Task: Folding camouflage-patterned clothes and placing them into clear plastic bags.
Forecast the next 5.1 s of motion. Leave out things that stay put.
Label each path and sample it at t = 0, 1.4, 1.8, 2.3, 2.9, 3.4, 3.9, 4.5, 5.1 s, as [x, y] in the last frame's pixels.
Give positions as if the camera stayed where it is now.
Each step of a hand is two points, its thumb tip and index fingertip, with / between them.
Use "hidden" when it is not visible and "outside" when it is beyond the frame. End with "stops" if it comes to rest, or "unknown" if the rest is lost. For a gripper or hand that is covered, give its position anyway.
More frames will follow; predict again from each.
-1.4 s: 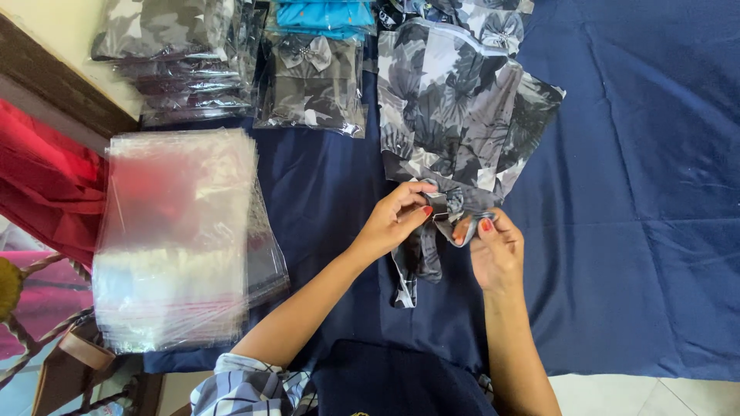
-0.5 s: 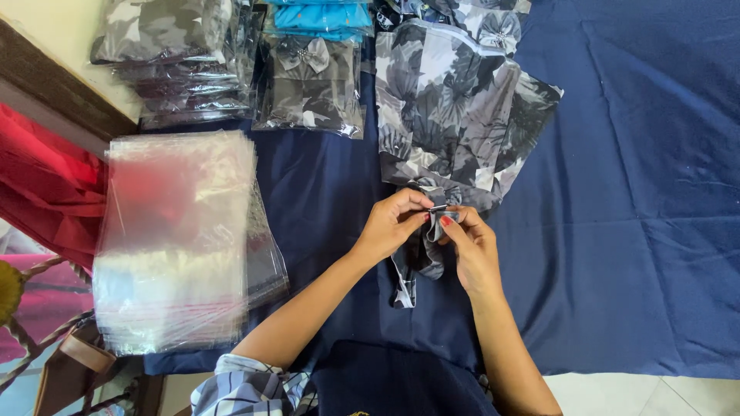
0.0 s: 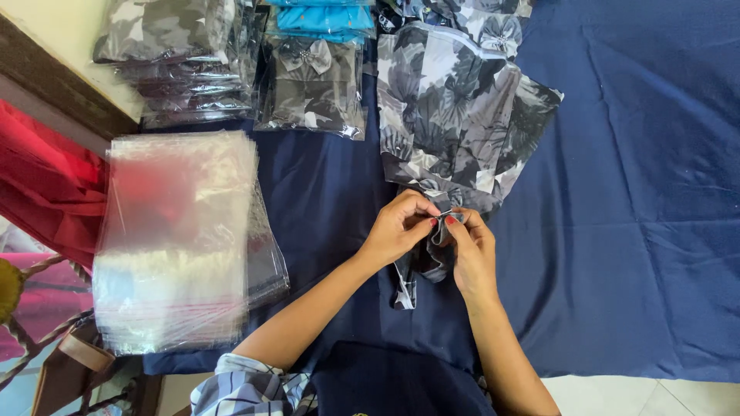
left hand: [435, 222]/[438, 213] [429, 213]/[432, 208] [432, 215]/[437, 212] [433, 215]/[438, 211] [426, 220]/[430, 217] [428, 217]/[430, 215] [430, 219]/[432, 216] [396, 177]/[399, 179] [430, 207]/[430, 203]
right hand: [446, 217]/[453, 231] [443, 217]/[444, 223] [442, 217]/[443, 219] [441, 219]/[446, 209] [432, 224]/[440, 216] [429, 223]/[445, 210] [424, 224]/[446, 212] [437, 219]/[458, 208] [436, 221]/[454, 211]

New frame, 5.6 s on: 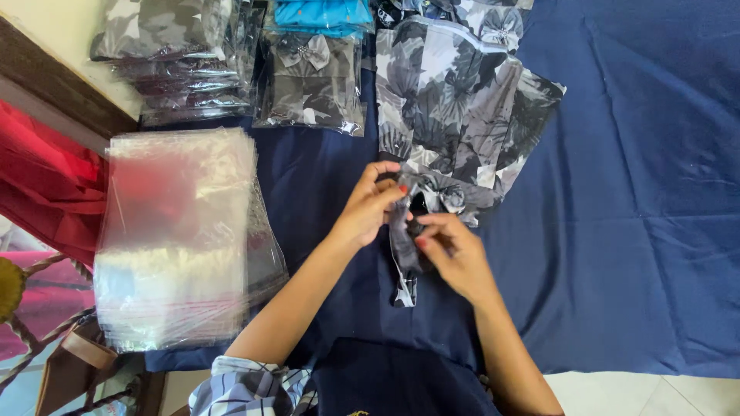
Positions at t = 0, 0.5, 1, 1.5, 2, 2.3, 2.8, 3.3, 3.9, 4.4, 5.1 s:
left hand: [406, 188]/[396, 168] [409, 192]/[403, 146] [404, 215]/[408, 178] [422, 298]/[438, 269] [401, 321]/[409, 309] [427, 251]/[428, 243] [439, 213]/[448, 180] [452, 207]/[446, 176] [439, 202]/[445, 192] [445, 201]/[448, 199] [445, 210]/[449, 203]
right hand: [418, 239]/[417, 220] [462, 225]/[466, 222] [398, 312]/[416, 308] [416, 361]/[409, 344] [481, 306]/[483, 308] [469, 311]/[474, 302] [476, 266]/[471, 264] [471, 244]/[467, 244] [470, 219]/[469, 224] [451, 222]/[447, 228] [461, 220]/[459, 220]

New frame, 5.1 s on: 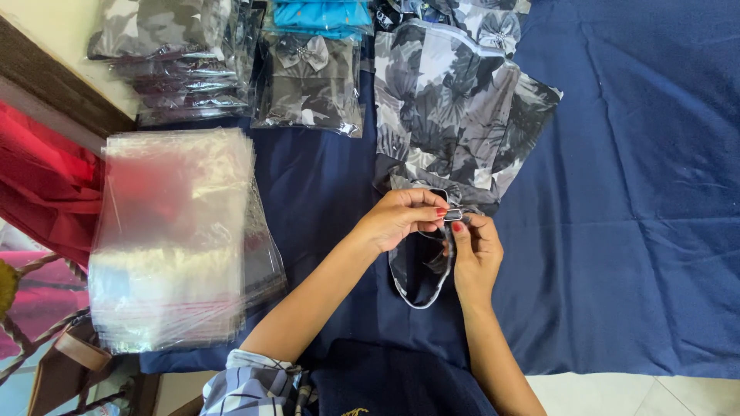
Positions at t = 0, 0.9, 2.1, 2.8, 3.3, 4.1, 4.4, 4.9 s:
left hand: [442, 212]/[446, 204] [444, 214]/[448, 208] [446, 212]/[446, 209] [444, 222]/[444, 220] [441, 218]/[439, 217] [438, 208]/[439, 207] [439, 203]/[443, 207] [455, 226]/[456, 216]
right hand: [458, 222]/[456, 222] [450, 224]/[454, 224] [448, 224]/[470, 215] [446, 227]/[471, 211] [443, 227]/[457, 215] [442, 228]/[455, 221] [452, 221]/[454, 222] [468, 219]/[469, 223]

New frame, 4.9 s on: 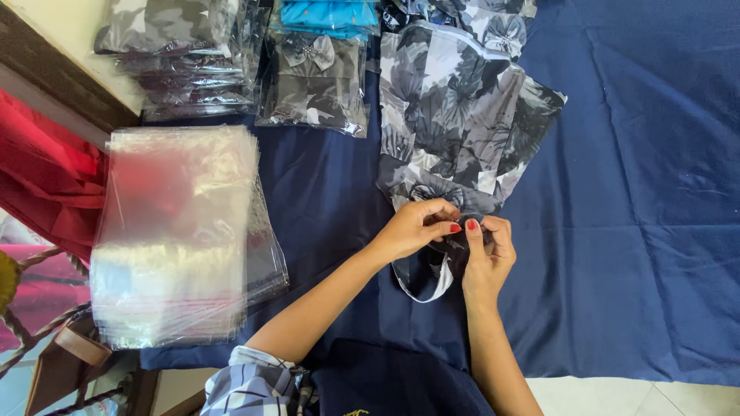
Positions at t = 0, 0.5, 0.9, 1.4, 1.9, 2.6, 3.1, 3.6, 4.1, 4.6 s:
left hand: [460, 227]/[461, 218] [464, 228]/[466, 208] [465, 232]/[466, 212] [464, 236]/[465, 220] [461, 231]/[464, 215] [459, 232]/[464, 219] [464, 239]/[466, 219] [454, 226]/[460, 209] [446, 216]/[451, 203] [446, 213]/[455, 209]

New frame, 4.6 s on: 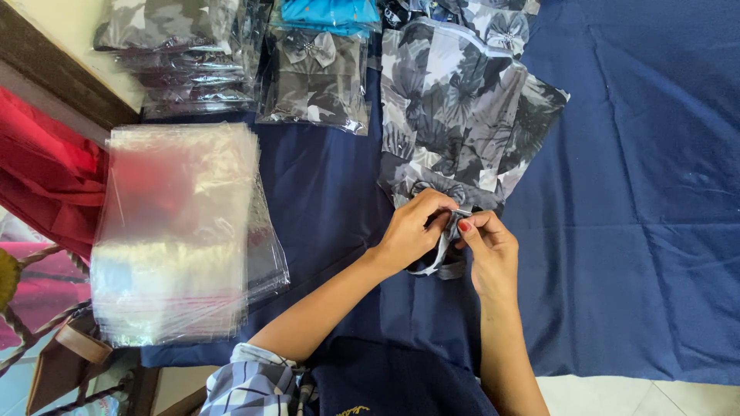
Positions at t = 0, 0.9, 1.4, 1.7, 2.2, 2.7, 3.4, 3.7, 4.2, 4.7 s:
left hand: [448, 212]/[457, 208] [452, 216]/[461, 214] [455, 218]/[460, 206] [450, 215]/[458, 207] [453, 219]/[463, 216] [451, 215]/[459, 215] [453, 220]/[454, 212] [452, 221]/[454, 216] [451, 225]/[455, 223] [458, 237]/[456, 228]
right hand: [461, 220]/[463, 228] [475, 215]/[470, 224] [469, 214]/[466, 222] [463, 217]/[462, 222] [467, 221]/[469, 228] [472, 217]/[472, 224] [473, 217]/[469, 219] [467, 218]/[463, 212] [460, 224]/[458, 219] [473, 220]/[468, 219]

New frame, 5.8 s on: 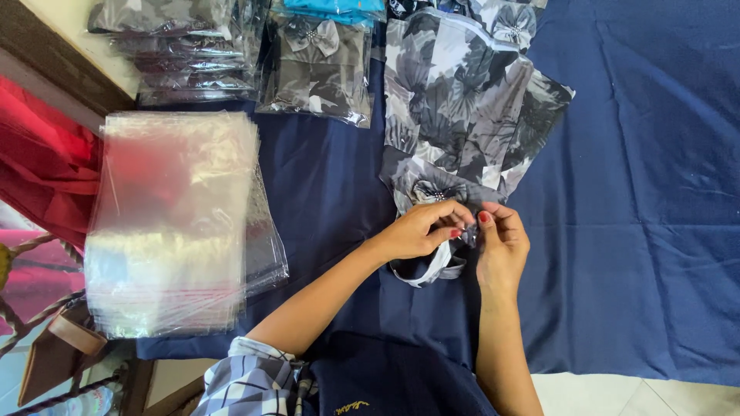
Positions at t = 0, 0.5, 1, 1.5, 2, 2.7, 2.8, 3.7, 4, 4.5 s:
gray camouflage dress with bow and straps: [465, 125] [463, 125] [461, 124] [462, 125] [464, 125] [464, 125] [463, 125] [466, 132] [455, 155] [436, 189]
left hand: [462, 231]/[472, 221] [470, 232]/[473, 202] [460, 226]/[472, 197] [460, 234]/[478, 194] [460, 243]/[479, 188] [471, 239]/[476, 216] [472, 243]/[478, 219] [394, 195]/[414, 164] [374, 181]/[391, 156] [345, 155]/[342, 140]
right hand: [483, 212]/[486, 205] [486, 212]/[486, 211] [503, 206]/[504, 206] [504, 205]/[498, 204] [481, 214]/[484, 214] [490, 211]/[502, 204] [489, 212]/[501, 205] [482, 238]/[472, 221] [436, 264]/[424, 244] [449, 232]/[435, 222]

